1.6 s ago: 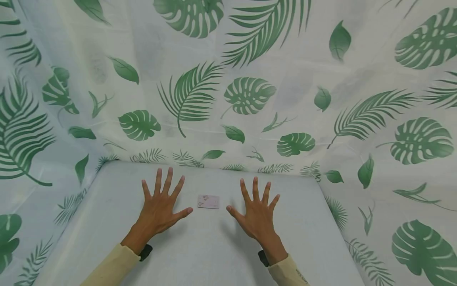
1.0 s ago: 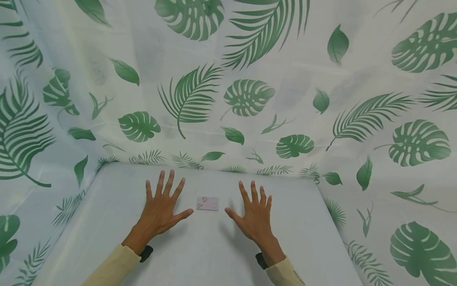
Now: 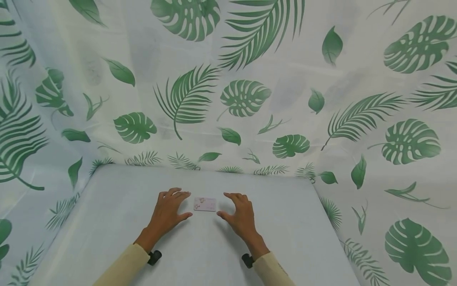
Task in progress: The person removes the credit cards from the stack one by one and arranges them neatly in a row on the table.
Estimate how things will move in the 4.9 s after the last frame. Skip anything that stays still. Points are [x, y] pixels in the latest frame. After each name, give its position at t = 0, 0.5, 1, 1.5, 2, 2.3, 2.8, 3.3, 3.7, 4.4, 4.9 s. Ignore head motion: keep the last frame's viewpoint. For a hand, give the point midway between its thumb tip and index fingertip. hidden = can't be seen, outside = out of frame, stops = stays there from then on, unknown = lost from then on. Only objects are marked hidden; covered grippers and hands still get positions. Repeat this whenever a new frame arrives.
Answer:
pink floral credit card: [205, 204] [205, 204] [205, 204] [205, 204] [205, 204] [204, 202] [201, 202] [194, 204] [189, 206] [180, 208] [174, 210]
left hand: [199, 203] [203, 204] [205, 203] [206, 202] [206, 201] [206, 200] [202, 200] [195, 202] [190, 204] [181, 206] [174, 208]
right hand: [228, 203] [225, 204] [221, 204] [220, 203] [220, 203] [220, 202] [216, 202] [209, 203] [205, 205] [196, 207] [190, 209]

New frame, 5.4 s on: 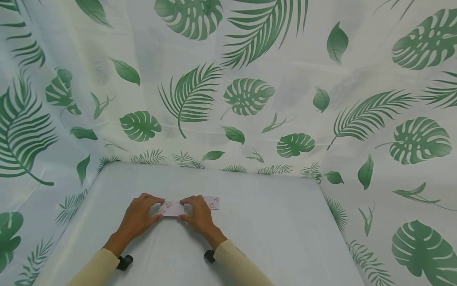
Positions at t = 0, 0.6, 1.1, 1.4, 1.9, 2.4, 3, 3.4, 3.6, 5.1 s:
pink floral credit card: [171, 209] [165, 210] [158, 211] [155, 213] [148, 215] [144, 216] [142, 217] [142, 218] [142, 218] hidden
left hand: [172, 207] [165, 208] [158, 209] [155, 210] [148, 212] [144, 213] [143, 214] [143, 215] [143, 215] [164, 205]
right hand: [187, 208] [181, 209] [174, 211] [171, 212] [165, 215] [160, 216] [159, 217] [159, 217] [159, 217] [183, 206]

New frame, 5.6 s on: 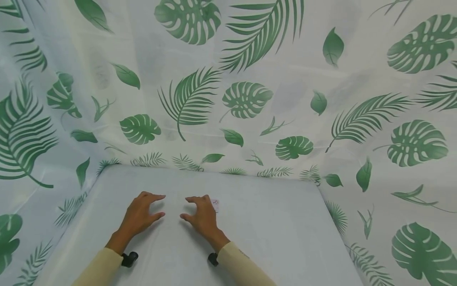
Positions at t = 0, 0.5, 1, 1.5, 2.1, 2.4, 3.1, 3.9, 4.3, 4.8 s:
pink floral credit card: [215, 205] [215, 205] [215, 205] [215, 205] [215, 205] [215, 205] [207, 206] [208, 204] [208, 202] [204, 202]
left hand: [173, 205] [180, 203] [186, 203] [192, 203] [200, 202] [203, 202] [207, 203] [208, 202] [208, 200] [204, 200]
right hand: [191, 206] [197, 206] [204, 206] [210, 205] [216, 204] [220, 203] [224, 204] [223, 204] [222, 202] [219, 202]

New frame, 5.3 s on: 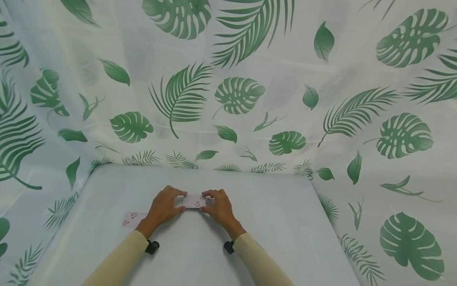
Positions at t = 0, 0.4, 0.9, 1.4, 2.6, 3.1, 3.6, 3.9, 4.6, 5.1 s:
pink floral credit card: [194, 201] [191, 203] [186, 206] [182, 209] [174, 215] [169, 217] [166, 220] stops
left hand: [194, 200] [191, 202] [186, 204] [182, 208] [173, 214] [168, 216] [165, 218] stops
right hand: [210, 201] [207, 202] [202, 205] [199, 208] [190, 214] [185, 216] [182, 218] stops

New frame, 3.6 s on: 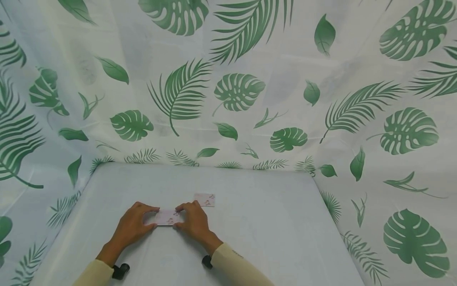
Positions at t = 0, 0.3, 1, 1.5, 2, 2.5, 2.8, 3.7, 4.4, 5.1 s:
left hand: [166, 217] [165, 218] [165, 218] [165, 217] [171, 211] [180, 207] [185, 206] [197, 201] [202, 199] [204, 197]
right hand: [183, 217] [182, 218] [182, 219] [183, 217] [190, 212] [200, 208] [205, 207] [215, 202] [219, 201] [219, 200]

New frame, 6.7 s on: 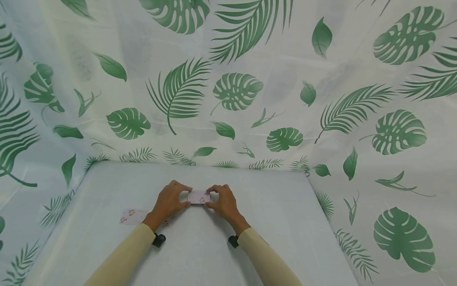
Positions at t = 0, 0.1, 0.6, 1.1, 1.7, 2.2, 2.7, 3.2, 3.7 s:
pink floral credit card: [199, 197] [198, 197] [197, 200] [195, 203] [193, 208] [192, 211] [192, 213] stops
left hand: [199, 196] [199, 196] [197, 198] [196, 201] [193, 205] [192, 208] [192, 211] stops
right hand: [214, 197] [214, 197] [213, 200] [211, 203] [210, 207] [209, 210] [208, 212] stops

